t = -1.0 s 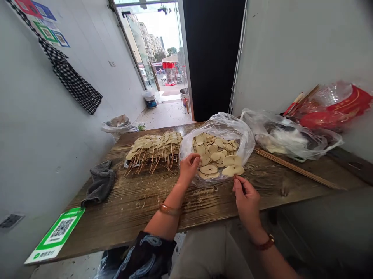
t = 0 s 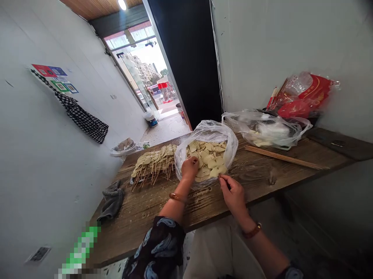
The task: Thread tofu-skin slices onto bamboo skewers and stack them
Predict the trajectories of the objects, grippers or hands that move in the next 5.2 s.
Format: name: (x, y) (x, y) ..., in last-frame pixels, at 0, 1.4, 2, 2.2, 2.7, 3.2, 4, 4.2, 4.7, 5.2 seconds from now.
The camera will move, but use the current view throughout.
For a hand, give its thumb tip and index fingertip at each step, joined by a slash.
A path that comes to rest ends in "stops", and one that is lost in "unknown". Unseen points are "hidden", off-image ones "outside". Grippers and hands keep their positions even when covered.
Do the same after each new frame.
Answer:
bamboo skewer with tofu-skin slices: (217, 168) (204, 183) (204, 182) (204, 181) (203, 182) (203, 182) (205, 180) (206, 178) stops
tofu-skin slice: (195, 157) (189, 164) (190, 164) (191, 165) (190, 165) (192, 166) (195, 165) (198, 167) stops
left hand: (197, 162)/(199, 163) (189, 165)/(189, 164) (190, 166)/(191, 165) (192, 166)/(193, 166) (188, 165)/(189, 165) (189, 167)/(190, 167) (194, 168)/(192, 168) (197, 169)/(196, 169) (199, 171)/(202, 169) (199, 170)/(204, 169)
right hand: (222, 179)/(218, 178) (213, 191)/(211, 192) (212, 191)/(210, 191) (212, 190)/(210, 191) (212, 192)/(209, 191) (211, 192)/(208, 191) (212, 189)/(211, 191) (212, 188)/(212, 190) stops

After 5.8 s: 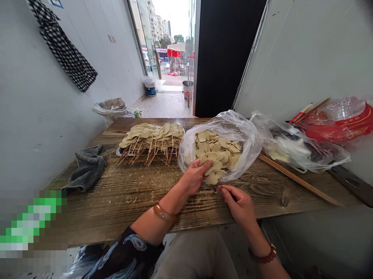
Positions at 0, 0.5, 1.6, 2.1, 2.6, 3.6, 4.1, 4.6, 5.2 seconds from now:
bamboo skewer with tofu-skin slices: (213, 172) (219, 177) (235, 170) (234, 171) (232, 170) (222, 185) stops
tofu-skin slice: hidden hidden hidden (207, 149) (211, 156) (205, 155) (207, 154) (208, 155) (208, 157)
left hand: (214, 162)/(216, 161) (220, 168)/(224, 171) (203, 156)/(205, 152) (204, 154)/(205, 155) (213, 158)/(209, 152) (206, 158)/(203, 155) stops
right hand: (223, 190)/(217, 188) (225, 189)/(221, 191) (240, 186)/(233, 184) (240, 186)/(232, 183) (237, 187)/(230, 185) (234, 202)/(229, 203) stops

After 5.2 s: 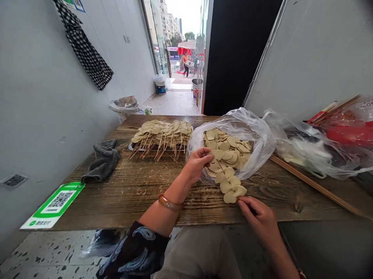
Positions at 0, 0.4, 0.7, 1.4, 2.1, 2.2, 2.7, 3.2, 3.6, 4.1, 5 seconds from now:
bamboo skewer with tofu-skin slices: (230, 184) (229, 184) (229, 184) (229, 183) (227, 181) (220, 179) (216, 176) (225, 171) (229, 170) (223, 170) (174, 133)
left hand: (216, 156)/(213, 153) (215, 156)/(211, 155) (217, 157)/(214, 157) (218, 159)/(215, 158) (221, 158)/(224, 160) (220, 158)/(224, 159) (214, 154)/(221, 158) (219, 156)/(226, 159) (229, 171)/(229, 168) (220, 160)/(224, 157) (214, 158)/(220, 162)
right hand: (240, 203)/(235, 202) (240, 204)/(236, 202) (239, 203)/(235, 202) (239, 200)/(234, 200) (236, 198)/(232, 199) (232, 197)/(227, 198) (231, 197)/(226, 195) (236, 193)/(231, 190) (238, 192)/(233, 189) (235, 195)/(231, 191) (192, 149)/(194, 149)

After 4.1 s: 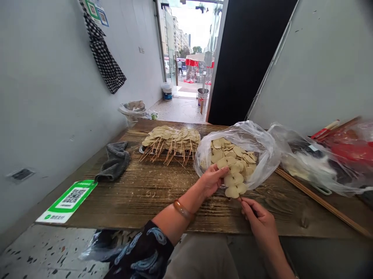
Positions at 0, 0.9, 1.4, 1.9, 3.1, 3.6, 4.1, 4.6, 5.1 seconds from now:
bamboo skewer with tofu-skin slices: (233, 177) (190, 140) (175, 136) (162, 134) hidden hidden hidden hidden hidden
bundle of bamboo skewers: (322, 201) (322, 201) (322, 201) (322, 201) hidden (325, 211) (301, 214) (289, 214) (283, 205)
left hand: (230, 168)/(233, 165) (223, 166)/(228, 170) unknown
right hand: (243, 203)/(238, 199) (205, 155)/(205, 155) unknown

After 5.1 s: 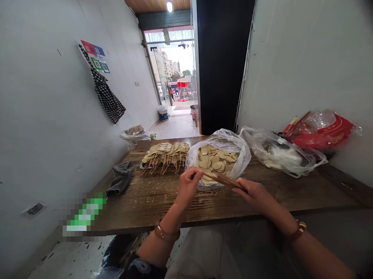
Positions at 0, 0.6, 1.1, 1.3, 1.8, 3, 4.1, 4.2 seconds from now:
bundle of bamboo skewers: (239, 185) (289, 184) (287, 180) stops
few loose bamboo skewers: hidden (202, 170) (226, 182) (229, 180) (277, 180) (270, 181) (270, 187) (270, 187)
single bamboo skewer: hidden hidden hidden hidden hidden hidden (270, 179) (255, 179)
left hand: (203, 172)/(204, 178) (173, 165)/(173, 168) (200, 167)/(200, 171) (210, 165)/(210, 169) (213, 161)/(213, 162) (207, 162)/(208, 162) stops
right hand: (234, 189)/(241, 194) (271, 180)/(268, 175) (253, 180)/(248, 172) (242, 188)/(236, 182) (287, 188)/(284, 188) (272, 180)/(272, 183) (272, 175)/(274, 173) (255, 176)/(253, 175)

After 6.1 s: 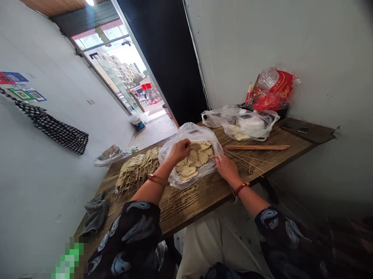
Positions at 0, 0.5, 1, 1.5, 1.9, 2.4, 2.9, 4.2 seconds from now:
left hand: (190, 150)/(191, 148) (184, 163)/(184, 162) (203, 154)/(200, 148) (201, 144)/(202, 145) (188, 156)/(190, 152) (192, 154)/(194, 150) (193, 145)/(194, 146) (181, 164)/(182, 166)

